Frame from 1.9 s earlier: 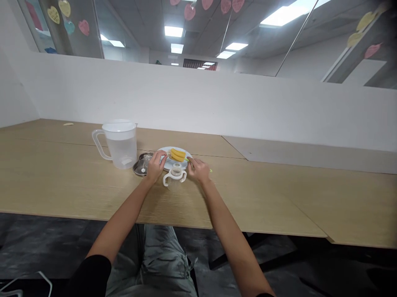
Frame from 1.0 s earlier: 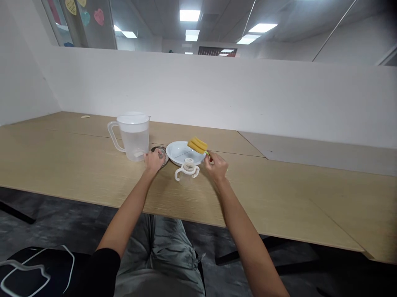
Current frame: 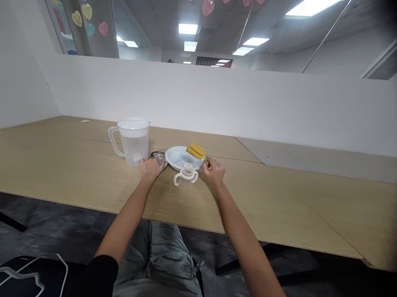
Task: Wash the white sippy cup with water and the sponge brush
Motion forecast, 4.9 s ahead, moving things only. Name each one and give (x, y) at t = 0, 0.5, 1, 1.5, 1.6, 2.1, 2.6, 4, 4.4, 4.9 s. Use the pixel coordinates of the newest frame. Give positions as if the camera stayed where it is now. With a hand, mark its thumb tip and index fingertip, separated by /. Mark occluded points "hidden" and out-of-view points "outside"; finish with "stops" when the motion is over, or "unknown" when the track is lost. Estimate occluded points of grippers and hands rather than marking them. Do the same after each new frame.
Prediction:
yellow sponge brush with green handle: (196, 152) (197, 149) (181, 149) (184, 142) (188, 142) (179, 150) (186, 144) (182, 151) (189, 148) (194, 147)
white screw-on lid ring: (187, 167) (187, 167) (188, 165) (187, 160) (188, 159) (183, 163) (184, 162) (169, 157) (160, 153) (156, 154)
left hand: (165, 161)/(157, 164) (174, 159)/(174, 157) (179, 164)/(179, 166) (177, 162)/(178, 158) (179, 163)/(179, 155) (183, 165)/(183, 160) (183, 165)/(187, 155) (174, 158)/(171, 150) (163, 154)/(155, 144) (160, 154)/(150, 147)
right hand: (206, 161)/(204, 159) (206, 159)/(204, 157) (194, 159)/(193, 160) (192, 158)/(193, 158) (192, 157)/(194, 159) (186, 159)/(185, 159) (186, 158)/(187, 158) (191, 156)/(191, 159) (197, 154)/(200, 159) (202, 153)/(203, 159)

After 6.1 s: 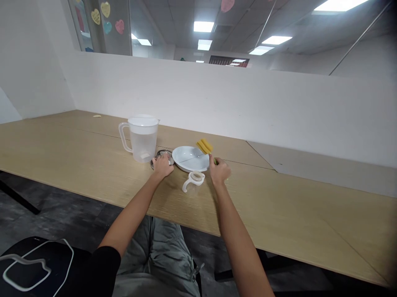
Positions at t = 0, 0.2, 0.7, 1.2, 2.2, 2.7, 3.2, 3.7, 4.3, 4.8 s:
yellow sponge brush with green handle: (205, 147) (205, 146) (204, 146) (208, 144) (201, 140) (197, 141) (193, 147) (190, 149) (187, 152) (182, 153)
clear sippy cup with white handles: (195, 181) (195, 181) (195, 177) (191, 162) (185, 154) (182, 152) (179, 152) (177, 150) (173, 150) (181, 152)
left hand: (170, 166)/(169, 158) (169, 160)/(169, 153) (200, 186)/(203, 168) (194, 169)/(184, 145) (191, 159)/(183, 145) (188, 157)/(180, 144) (187, 156)/(174, 140) (184, 153)/(175, 141) (180, 155)/(180, 144) (185, 158)/(190, 149)
right hand: (212, 154)/(212, 161) (212, 154)/(212, 161) (212, 154)/(212, 160) (214, 152)/(211, 159) (200, 153)/(195, 163) (199, 153)/(193, 160) (190, 156)/(189, 156) unknown

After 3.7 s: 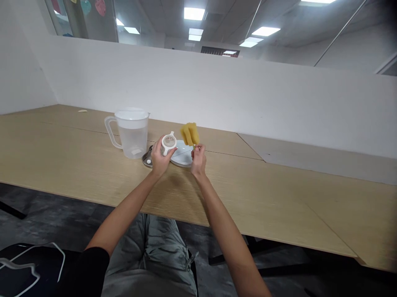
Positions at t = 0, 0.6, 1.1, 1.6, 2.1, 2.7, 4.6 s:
yellow sponge brush with green handle: (182, 144) (179, 147) (174, 147) (171, 147) (175, 147) (183, 149) (212, 132)
clear sippy cup with white handles: (169, 144) (164, 145) (173, 147) (163, 145) (165, 148) (166, 147) (188, 170)
left hand: (175, 148)/(166, 136) (172, 150)/(171, 139) (177, 152)/(181, 143) (170, 149)/(169, 138) (171, 151)/(173, 141) (169, 150)/(175, 141) (190, 177)/(190, 161)

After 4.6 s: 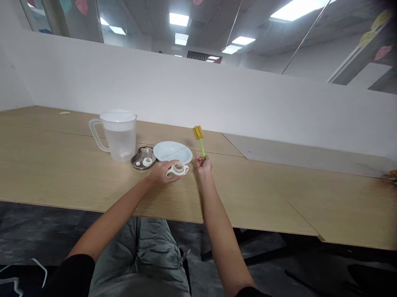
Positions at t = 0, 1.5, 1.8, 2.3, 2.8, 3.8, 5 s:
yellow sponge brush with green handle: (198, 133) (186, 145) stops
clear silicone nipple: (146, 153) (146, 153) (146, 153) (146, 153) (144, 150) (155, 150) (163, 156)
thin wire straw brush: (172, 153) (172, 153) (172, 153) (172, 153) (171, 154) (186, 138) (176, 142)
left hand: (179, 177)/(179, 162) (147, 151)/(147, 154) (150, 154)/(147, 159) (152, 154)/(147, 163) (144, 156)/(147, 157) (156, 150)/(156, 147) (164, 157)/(165, 157)
right hand: (206, 154)/(204, 155) (198, 157)/(196, 159) (186, 150)/(182, 153) (173, 150)/(173, 153) (174, 153)/(175, 157) (183, 145)/(181, 144) (171, 147)/(169, 148)

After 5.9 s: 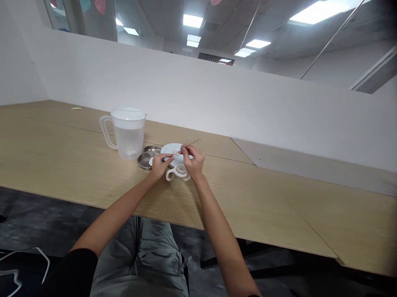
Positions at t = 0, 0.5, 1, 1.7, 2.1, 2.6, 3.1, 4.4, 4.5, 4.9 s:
thin wire straw brush: (189, 145) (189, 145) (188, 146) (184, 148) (180, 152) hidden hidden hidden hidden (178, 153)
right hand: (184, 148)/(180, 149) (183, 149)/(180, 150) (182, 149)/(178, 151) (178, 151)/(175, 153) (175, 155)/(173, 157) (172, 154)/(169, 151) (173, 153)/(173, 155) (174, 153)/(173, 155) (174, 151)/(174, 154) (178, 147)/(177, 151)

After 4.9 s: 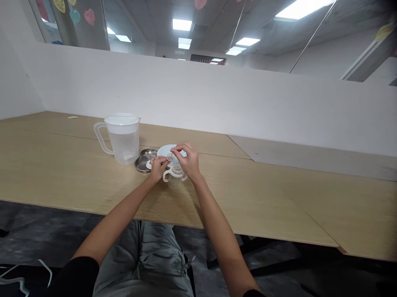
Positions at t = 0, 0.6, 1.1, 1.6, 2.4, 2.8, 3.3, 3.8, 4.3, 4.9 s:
thin wire straw brush: (172, 154) (177, 151) (178, 152) (189, 148) (190, 153) (190, 152) (182, 154) (177, 152) (175, 154) (173, 154)
right hand: (172, 149)/(172, 152) (181, 145)/(180, 148) (189, 143)/(189, 146) (209, 138)/(207, 138) (216, 141)/(213, 143) (225, 144)/(222, 146) (192, 150)/(195, 150) (182, 150)/(182, 148) (178, 149)/(176, 149) (173, 150)/(172, 151)

